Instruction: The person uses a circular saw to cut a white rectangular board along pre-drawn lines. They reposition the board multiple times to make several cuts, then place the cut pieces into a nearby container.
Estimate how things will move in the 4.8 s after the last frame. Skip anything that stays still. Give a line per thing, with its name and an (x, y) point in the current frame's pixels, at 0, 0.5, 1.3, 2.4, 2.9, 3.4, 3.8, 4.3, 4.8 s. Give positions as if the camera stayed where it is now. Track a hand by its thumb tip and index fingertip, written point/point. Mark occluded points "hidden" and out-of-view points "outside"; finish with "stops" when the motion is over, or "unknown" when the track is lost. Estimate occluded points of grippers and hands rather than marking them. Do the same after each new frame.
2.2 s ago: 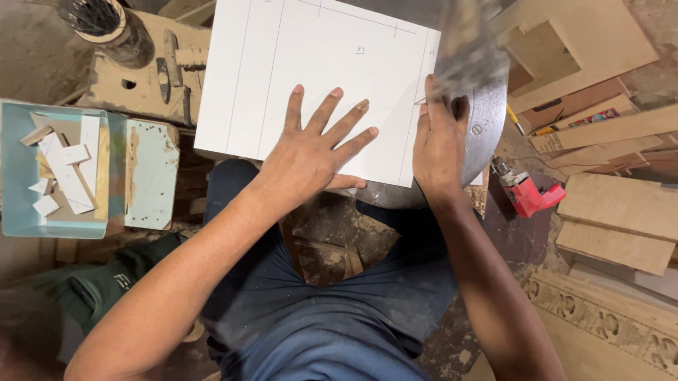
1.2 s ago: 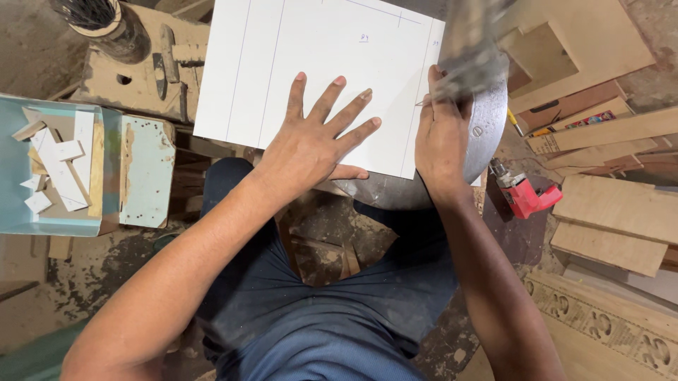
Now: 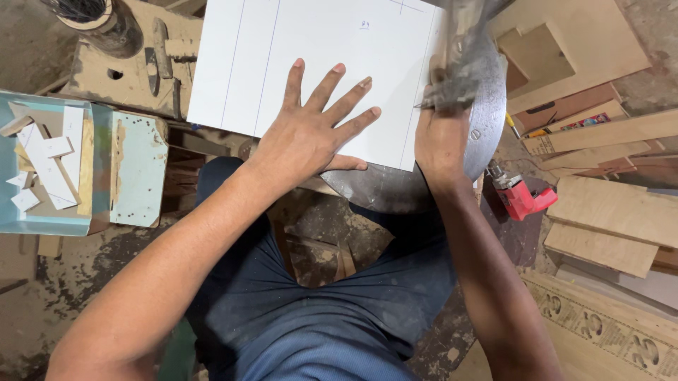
white rectangular board: (318, 66) (318, 64) (323, 56) (326, 50) (323, 46) (324, 45) stops
right hand: (428, 90)/(436, 60) (433, 87)/(432, 75) (437, 84)/(451, 55) (463, 83)/(453, 59) (460, 73)/(455, 49) (438, 71)/(448, 42) (438, 64)/(444, 37) (449, 73)/(473, 39) (440, 60)/(448, 24)

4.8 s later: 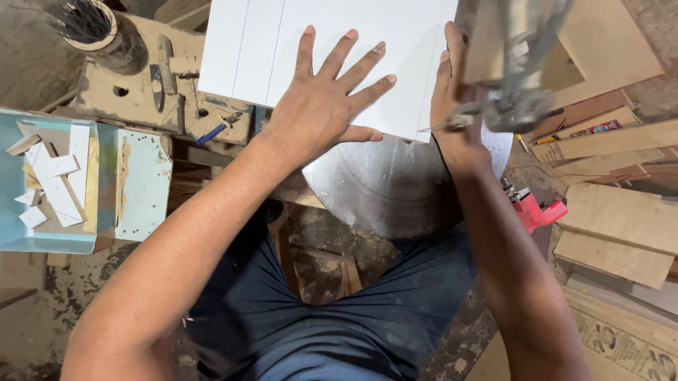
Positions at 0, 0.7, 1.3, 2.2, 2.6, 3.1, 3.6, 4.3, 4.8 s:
white rectangular board: (328, 44) (335, 24) (341, 21) (108, 305) (158, 303) (322, 197) (338, 220) (342, 190) (343, 183)
narrow white offcut strip: hidden hidden hidden (225, 173) (77, 178) stops
left hand: (380, 144)/(393, 80) (384, 138)/(395, 73) (387, 123)/(398, 55) (139, 336)/(106, 317) (212, 359)/(191, 324) (226, 226)/(228, 215) (356, 149)/(330, 145) (318, 253)/(359, 213) (312, 241)/(361, 210)
right hand: (444, 61)/(451, 25) (442, 61)/(464, 19) (438, 32)/outside (204, 189)/(194, 163) (186, 213)/(185, 217) (365, 279)/(363, 261) (470, 197)/(474, 178) (432, 160)/(438, 133) (433, 157)/(444, 126)

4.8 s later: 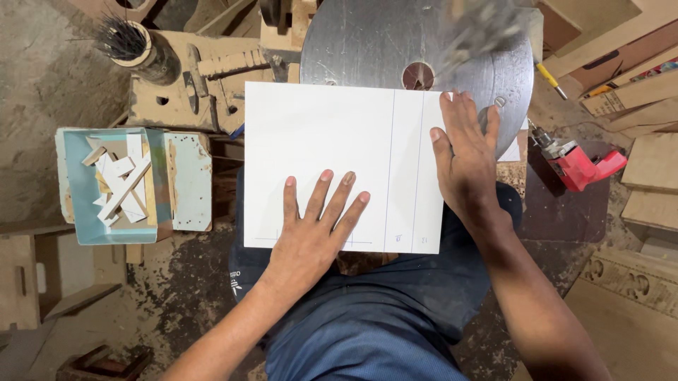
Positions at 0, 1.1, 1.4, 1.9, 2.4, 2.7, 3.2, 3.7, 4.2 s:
white rectangular board: (344, 169) (343, 168) (343, 168) (342, 166) (337, 162) (332, 159) (333, 156) (334, 154) (337, 151)
left hand: (320, 228)/(364, 195) (320, 227)/(364, 193) (320, 226)/(365, 193) (318, 226)/(364, 192) (321, 223)/(360, 189) (317, 219)/(359, 187) (319, 219)/(359, 185) (321, 216)/(359, 184) (323, 214)/(360, 179)
right hand: (436, 134)/(446, 99) (438, 131)/(448, 97) (438, 129)/(449, 98) (438, 128)/(449, 95) (433, 127)/(445, 91) (434, 130)/(450, 94) (432, 124)/(447, 89) stops

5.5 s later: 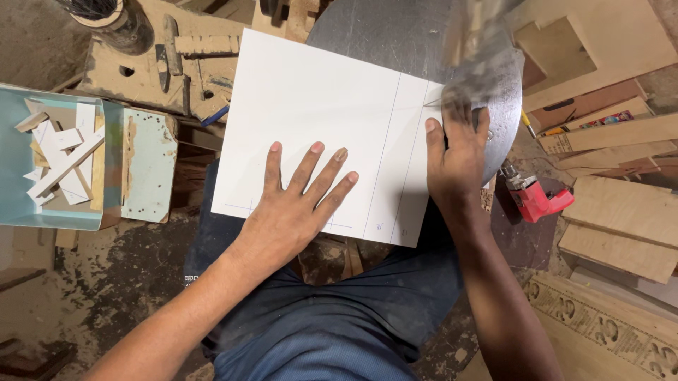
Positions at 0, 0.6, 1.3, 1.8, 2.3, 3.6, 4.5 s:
white rectangular board: (329, 141) (328, 133) (327, 127) (328, 122) (332, 119) (338, 112) (336, 100)
left hand: (310, 205)/(352, 174) (311, 197)/(352, 168) (343, 236)/(352, 161) (345, 231)/(354, 158) (345, 228)/(355, 154) (350, 221)/(360, 144) (355, 210)/(361, 132)
right hand: (432, 124)/(445, 92) (432, 118)/(445, 86) (431, 108)/(440, 80) (435, 106)/(445, 74) (436, 105)/(449, 71) (441, 94)/(452, 86) (479, 81)/(479, 54)

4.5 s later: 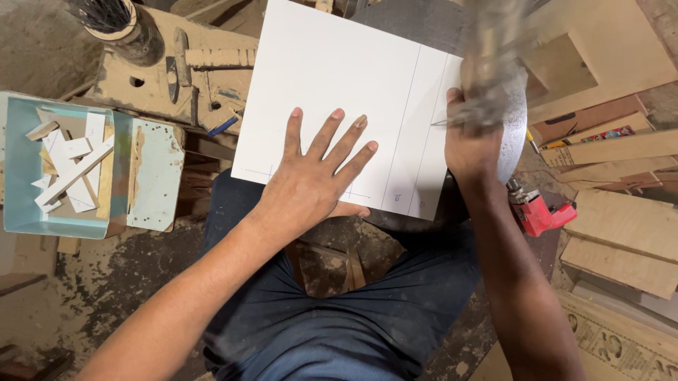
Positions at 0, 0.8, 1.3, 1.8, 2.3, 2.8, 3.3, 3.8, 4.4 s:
white rectangular board: (349, 112) (350, 107) (351, 103) (351, 99) (352, 96) (355, 95) (351, 95) (350, 91) (355, 87)
left hand: (365, 220)/(373, 144) (365, 216)/(381, 143) (368, 212)/(383, 140) (369, 210)/(383, 137) (371, 209)/(385, 134) (369, 205)/(385, 131) (373, 201)/(386, 126) (373, 198)/(385, 124) (374, 194)/(387, 119)
right hand: (488, 97)/(488, 72) (488, 107)/(490, 74) (492, 103)/(495, 71) (492, 109)/(496, 72) (490, 97)/(488, 68) (470, 111)/(465, 79) (444, 149)/(454, 120) (442, 147)/(454, 113) (444, 141)/(457, 109)

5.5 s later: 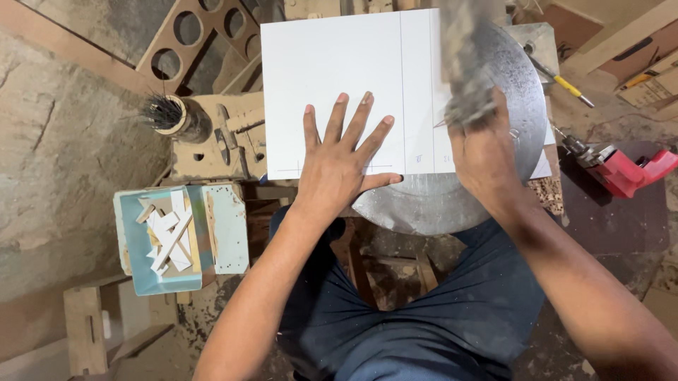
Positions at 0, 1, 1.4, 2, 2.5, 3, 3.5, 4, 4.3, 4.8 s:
white rectangular board: (358, 95) (355, 91) (357, 89) (357, 88) (358, 85) (354, 81) (358, 79) (355, 73) (355, 71) (347, 68)
left hand: (398, 188)/(389, 120) (396, 183)/(389, 116) (397, 181)/(390, 114) (397, 178)/(389, 110) (398, 178)/(390, 108) (398, 174)/(391, 105) (400, 170)/(393, 102) (397, 163)/(387, 94) stops
right hand: (451, 127)/(454, 109) (452, 119)/(462, 90) (456, 122)/(466, 102) (458, 121)/(472, 85) (458, 118)/(471, 90) (459, 111)/(472, 82) (475, 101)/(494, 67) (436, 110)/(447, 79) (440, 111)/(450, 71) (451, 93)/(479, 66)

